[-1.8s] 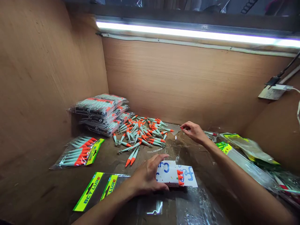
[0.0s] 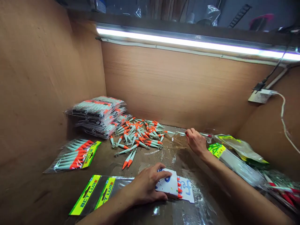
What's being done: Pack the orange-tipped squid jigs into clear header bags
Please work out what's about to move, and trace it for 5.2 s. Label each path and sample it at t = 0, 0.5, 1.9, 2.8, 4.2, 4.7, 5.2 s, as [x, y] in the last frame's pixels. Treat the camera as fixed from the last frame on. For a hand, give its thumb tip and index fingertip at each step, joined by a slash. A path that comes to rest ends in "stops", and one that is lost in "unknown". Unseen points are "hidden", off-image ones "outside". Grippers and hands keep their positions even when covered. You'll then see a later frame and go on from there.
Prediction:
white cardboard sleeve with blue lettering: [174, 186] [176, 186] [177, 186] [190, 181] [199, 170] [198, 175] [195, 182]
clear bag with yellow header: [118, 191] [118, 191] [118, 191] [138, 187] [155, 196] [155, 194] [153, 185]
orange-tipped squid jig: [180, 133] [187, 140] [182, 175] hidden hidden hidden hidden
orange-tipped squid jig: [168, 133] [179, 140] stops
left hand: [168, 205]/[172, 175] [169, 204]/[175, 175] [170, 203]/[175, 175] [145, 176]/[150, 158] [172, 175]/[174, 160] [171, 173]/[174, 159] [173, 183]/[179, 164]
right hand: [188, 135]/[186, 134] [193, 143]/[191, 141] [185, 172]/[180, 172] [197, 202]/[193, 171] [215, 184]/[204, 160] [219, 191]/[202, 163] [216, 195]/[198, 169]

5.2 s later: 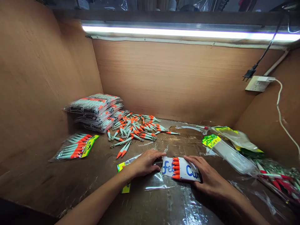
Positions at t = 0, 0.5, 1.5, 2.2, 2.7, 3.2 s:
white cardboard sleeve with blue lettering: [181, 169] [179, 175] [173, 180] [169, 179] [169, 176] [174, 175]
clear bag with yellow header: [143, 172] [144, 173] [144, 172] [151, 177] [152, 176] [151, 174]
left hand: [160, 170]/[167, 154] [161, 170]/[166, 157] [164, 166]/[167, 167] [161, 178]/[165, 159] [157, 197]/[167, 163] [175, 196]/[172, 164]
right hand: [199, 181]/[185, 158] [197, 189]/[182, 164] [190, 193]/[177, 166] [186, 193]/[176, 178] [184, 191]/[176, 175] [184, 188]/[177, 167]

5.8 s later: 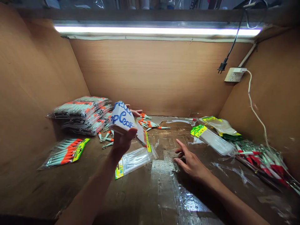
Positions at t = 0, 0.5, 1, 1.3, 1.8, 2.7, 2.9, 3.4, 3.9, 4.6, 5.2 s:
white cardboard sleeve with blue lettering: [125, 120] [135, 132] [134, 134] [100, 123] [140, 124] [174, 129] stops
clear bag with yellow header: [142, 136] [148, 155] [139, 155] [141, 154] [144, 152] [149, 149] [154, 150] [159, 151] [160, 151] [161, 153] [162, 146]
left hand: [141, 126]/[137, 116] [130, 127]/[143, 122] [134, 138]/[143, 131] [128, 136]/[122, 116] [150, 129]/[145, 120] [153, 138]/[148, 124] [157, 143]/[154, 128] [162, 150]/[161, 150] [162, 148]/[161, 147] [164, 149]/[162, 150] [166, 148]/[167, 145]
right hand: [177, 158]/[177, 140] [165, 140]/[165, 126] [142, 130]/[141, 120] [176, 108]/[179, 97] [144, 143]/[145, 119] [165, 143]/[167, 136] [155, 155]/[154, 155] [161, 154]/[165, 153] [164, 150]/[166, 152] [165, 150]/[164, 151] [163, 154]/[161, 151]

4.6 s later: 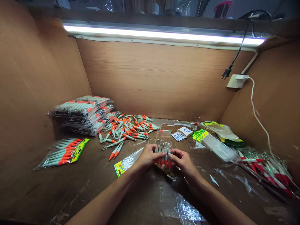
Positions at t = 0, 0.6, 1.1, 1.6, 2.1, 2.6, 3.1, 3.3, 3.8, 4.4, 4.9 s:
clear bag with yellow header: [165, 158] [166, 151] [168, 160] [167, 159] [165, 157] [166, 157] [164, 158] [164, 159] [165, 157] [169, 164] [169, 167]
left hand: [168, 154]/[166, 154] [170, 152]/[170, 150] [171, 156]/[170, 153] [167, 149]/[167, 150] [169, 153]/[168, 151] [167, 150]/[167, 152] [165, 149]/[164, 152] [166, 150]/[165, 152] [169, 153]/[169, 153] [173, 160]/[173, 162] [172, 156]/[170, 156]
right hand: [168, 155]/[167, 156] [167, 159]/[164, 155] [172, 154]/[172, 155] [171, 152]/[172, 153] [170, 153]/[169, 154] [169, 155]/[171, 155] [170, 153]/[171, 156] [169, 153]/[170, 156] [170, 154]/[171, 155] [178, 145]/[175, 145] [178, 144]/[177, 149]

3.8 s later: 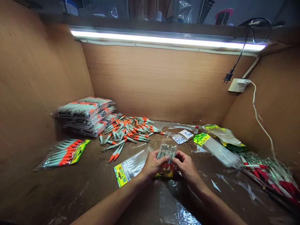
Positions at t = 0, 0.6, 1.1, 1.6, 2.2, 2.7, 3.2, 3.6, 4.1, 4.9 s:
clear bag with yellow header: [166, 161] [170, 168] [170, 170] [171, 170] [167, 171] [167, 170] [171, 180] [169, 180] [166, 177] [168, 177]
left hand: [170, 156]/[170, 156] [174, 164]/[174, 166] [173, 159]/[171, 160] [171, 158]/[168, 159] [172, 163]/[170, 163] [172, 165]/[171, 159] [172, 159]/[173, 158] [176, 172]/[175, 170] [175, 168]/[171, 168] [175, 168]/[174, 168]
right hand: [171, 157]/[172, 159] [180, 148]/[176, 148] [179, 147]/[178, 153] [180, 146]/[179, 152] [176, 150]/[176, 155] [176, 152]/[176, 153] [175, 154]/[177, 157] [175, 153]/[177, 157] [176, 153]/[177, 155] [176, 153]/[174, 152]

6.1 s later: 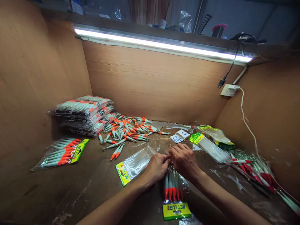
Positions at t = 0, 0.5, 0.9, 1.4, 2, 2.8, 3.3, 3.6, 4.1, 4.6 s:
clear bag with yellow header: [174, 191] [174, 179] [176, 183] [173, 184] [172, 188] [170, 190] [132, 171] [62, 152] [54, 145] [54, 145]
clear bag with yellow header: [135, 164] [135, 164] [135, 164] [135, 164] [135, 164] [135, 164] [135, 164] [135, 164] [136, 168] [127, 176]
left hand: [171, 160]/[171, 168] [173, 151]/[173, 151] [175, 157]/[175, 155] [172, 169]/[173, 158] [172, 179]/[173, 167] [170, 188]/[165, 167] [125, 156]/[124, 150] [63, 147]/[51, 144] [131, 175]/[134, 162] [134, 167]/[133, 164]
right hand: [170, 153]/[170, 157] [260, 160]/[253, 154] [177, 159]/[176, 160] [177, 161]/[175, 163] [182, 171]/[174, 168] [175, 175]/[174, 173] unknown

